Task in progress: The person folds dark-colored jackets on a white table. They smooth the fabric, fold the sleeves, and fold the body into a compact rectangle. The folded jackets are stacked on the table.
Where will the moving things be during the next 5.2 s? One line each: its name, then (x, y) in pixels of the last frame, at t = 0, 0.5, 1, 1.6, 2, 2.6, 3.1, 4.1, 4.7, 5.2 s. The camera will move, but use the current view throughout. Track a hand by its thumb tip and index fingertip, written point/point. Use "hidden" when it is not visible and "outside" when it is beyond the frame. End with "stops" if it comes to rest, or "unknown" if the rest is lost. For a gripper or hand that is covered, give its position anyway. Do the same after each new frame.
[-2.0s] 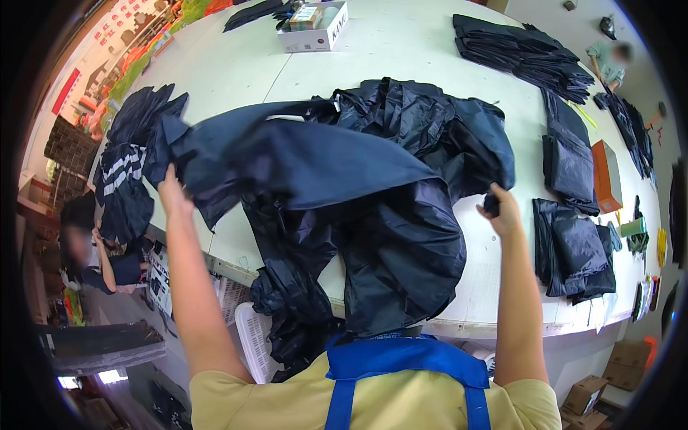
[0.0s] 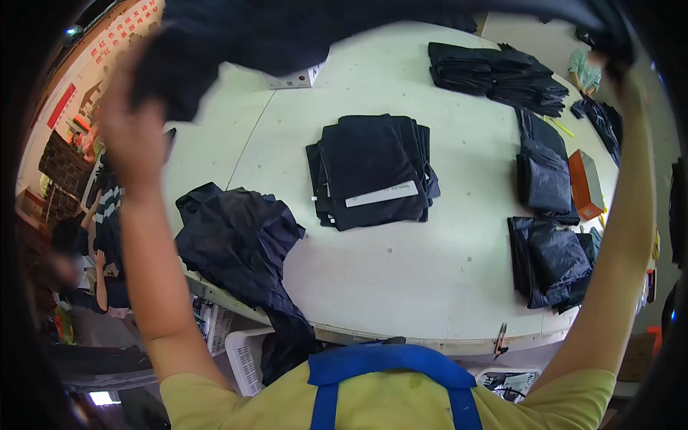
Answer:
navy rain jacket with white mesh lining: (290, 27) (373, 187) (395, 148) (372, 217) (367, 230) (373, 256) (369, 253) (383, 247) stops
left hand: (154, 86)/(159, 35) (359, 311)/(365, 291) (333, 222)/(325, 219) (337, 275)/(343, 274) (334, 317)/(358, 316) (343, 331)/(364, 316) (343, 320)/(357, 299) (329, 339)/(332, 335) (311, 314)/(316, 311) (326, 346)/(332, 321)
right hand: (615, 47)/(617, 42) (413, 197)/(423, 182) (478, 38)/(474, 39) (412, 332)/(398, 333) (379, 330)/(382, 319) (415, 344)/(426, 316) (412, 332)/(403, 316) (482, 312)/(480, 307) (404, 369)/(397, 361) (408, 344)/(404, 334)

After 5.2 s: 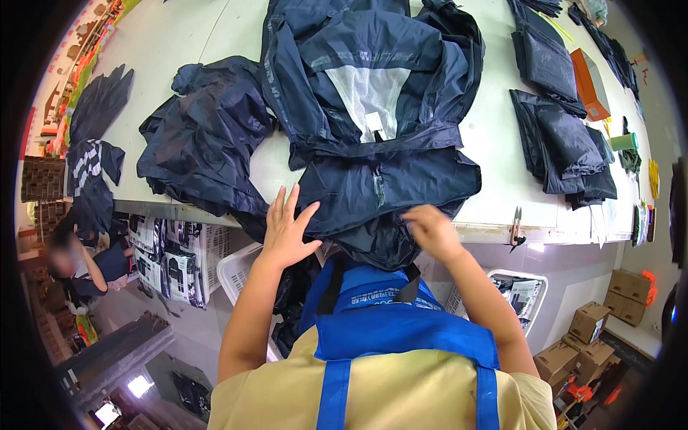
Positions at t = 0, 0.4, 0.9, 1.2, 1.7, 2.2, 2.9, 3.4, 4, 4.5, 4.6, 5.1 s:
navy rain jacket with white mesh lining: (372, 107) (375, 110) (370, 112) (369, 110) (372, 104) (370, 103) (368, 92) (368, 88) (364, 81) (367, 77) stops
left hand: (316, 240)/(318, 206) (297, 212)/(288, 190) (316, 208)/(306, 209) (308, 210)/(269, 197) (384, 223)/(394, 193) (396, 208)/(400, 176) (381, 190)/(384, 174) (370, 181)/(375, 166) (375, 207)/(375, 197) (374, 189)/(373, 179) (376, 187)/(375, 183) (379, 171)/(376, 160)
right hand: (413, 227)/(407, 215) (483, 152)/(485, 156) (394, 211)/(401, 182) (371, 250)/(364, 216) (371, 126)/(375, 125) (461, 188)/(468, 182) (395, 219)/(380, 198) (401, 201)/(408, 199) (399, 201)/(400, 193) (392, 156)/(396, 146) (390, 153)/(396, 144) (401, 149)/(400, 138)

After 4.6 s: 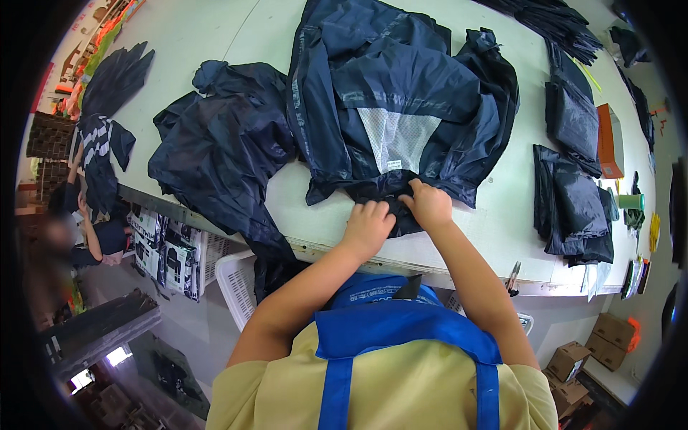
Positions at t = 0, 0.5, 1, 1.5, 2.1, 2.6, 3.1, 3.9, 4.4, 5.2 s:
navy rain jacket with white mesh lining: (398, 111) (400, 109) (399, 106) (400, 100) (400, 98) (399, 123) (399, 120) (407, 121) (402, 128) (403, 128)
left hand: (388, 228)/(387, 223) (393, 212)/(392, 200) (393, 200)/(388, 192) (379, 180)/(380, 173) (369, 179)/(375, 169) (369, 201)/(375, 193) (421, 220)/(418, 215) (367, 194)/(365, 192) (315, 204)/(316, 208) (353, 226)/(346, 222)
right hand: (407, 195)/(414, 187) (419, 197)/(420, 187) (413, 214)/(412, 201) (417, 187)/(422, 178) (429, 187)/(432, 180) (419, 218)/(422, 213) (449, 225)/(446, 211) (471, 221)/(471, 217) (521, 274)/(538, 277) (523, 264)/(523, 261)

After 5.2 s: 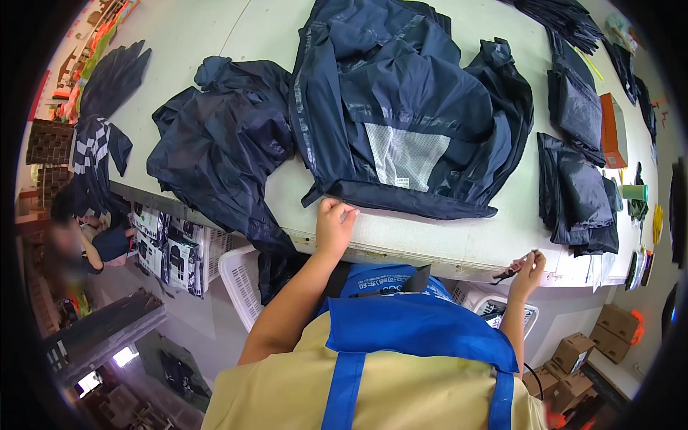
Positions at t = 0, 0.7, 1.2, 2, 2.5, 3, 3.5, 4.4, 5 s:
navy rain jacket with white mesh lining: (406, 116) (401, 115) (400, 116) (395, 117) (391, 120) (388, 123) (391, 124) stops
metal thread snips: (518, 266) (383, 198) (382, 180) (382, 204) (383, 193) (376, 196) (384, 196) (389, 195) (408, 186)
left hand: (358, 216)/(351, 212) (371, 208)/(369, 204) (378, 204)/(376, 200) (316, 190)/(321, 194) (347, 210)/(337, 212) (359, 208)/(345, 216) (368, 221)/(365, 218) (376, 234)/(378, 230) (365, 217)/(352, 221)
right hand: (529, 255)/(530, 251) (393, 208)/(395, 190) (399, 194)/(402, 185) (390, 213)/(389, 198) (391, 209)/(393, 179) (392, 218)/(391, 187) (400, 216)/(399, 187) (406, 210)/(405, 187) (404, 203)/(406, 183)

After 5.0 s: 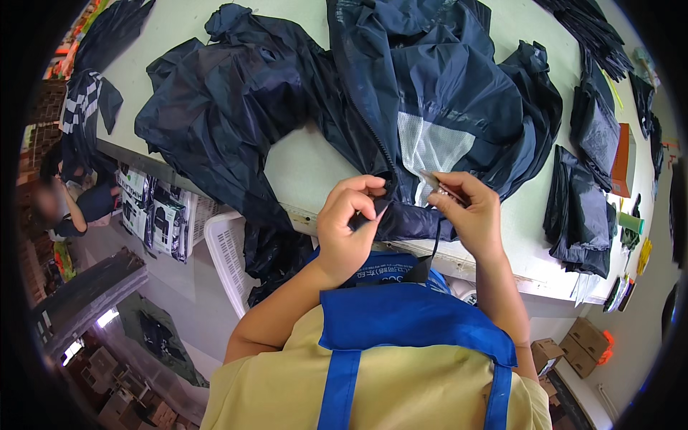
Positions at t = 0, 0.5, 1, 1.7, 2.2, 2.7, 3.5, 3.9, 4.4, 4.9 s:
navy rain jacket with white mesh lining: (432, 113) (431, 118) (437, 124) (447, 121) (468, 139) (461, 127) (472, 136) (492, 134) (511, 154) (510, 162)
metal thread snips: (443, 189) (410, 194) (513, 203) (491, 240) (525, 254) (552, 249) (461, 176) (519, 183) (548, 183) (557, 216)
left hand: (382, 210)/(370, 215) (372, 201)/(353, 204) (343, 207)/(333, 192) (463, 260)/(482, 224) (475, 235)/(491, 218) (388, 156)/(368, 120) (356, 120)/(354, 119) (423, 140)/(420, 101) (491, 255)/(514, 209) (477, 235)/(494, 200)
right hand: (427, 201)/(432, 178) (398, 209)/(405, 181) (509, 200)/(512, 194) (482, 238)/(485, 233) (519, 250)/(515, 232) (540, 244)/(544, 236) (454, 185)/(459, 169) (516, 175)/(499, 164) (521, 193)/(519, 170) (544, 198)/(541, 192)

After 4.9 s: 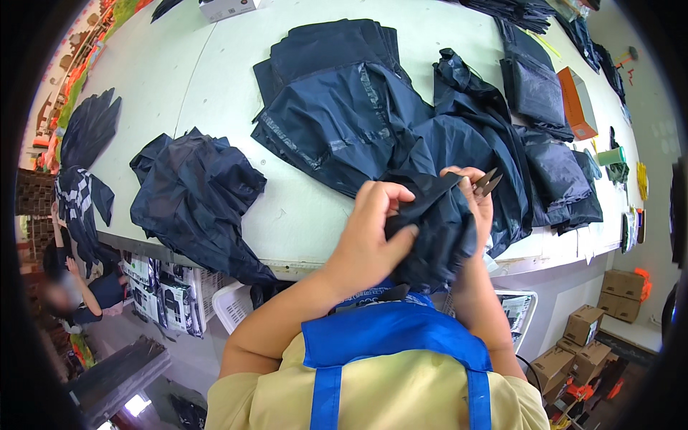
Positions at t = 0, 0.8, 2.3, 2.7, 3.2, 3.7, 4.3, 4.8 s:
navy rain jacket with white mesh lining: (414, 159) (413, 171) (413, 167) (412, 166) (412, 162) (396, 160) (390, 161) (416, 155)
metal thread snips: (485, 185) (434, 261) (423, 242) (419, 243) (471, 218) (456, 221) hidden hidden
left hand: (408, 231)/(407, 196) (392, 231)/(395, 220) (391, 232)/(387, 218) (393, 233)/(386, 223) (386, 237)/(392, 225) (399, 303)/(418, 292) (374, 249)/(381, 223) (310, 131)/(306, 135)
right hand: (463, 175)/(460, 172) (413, 253)/(412, 234) (436, 253)/(434, 226) (431, 256)/(431, 229) (466, 240)/(457, 190) (420, 230)/(433, 227) (454, 191)/(459, 179) (585, 123)/(591, 109)

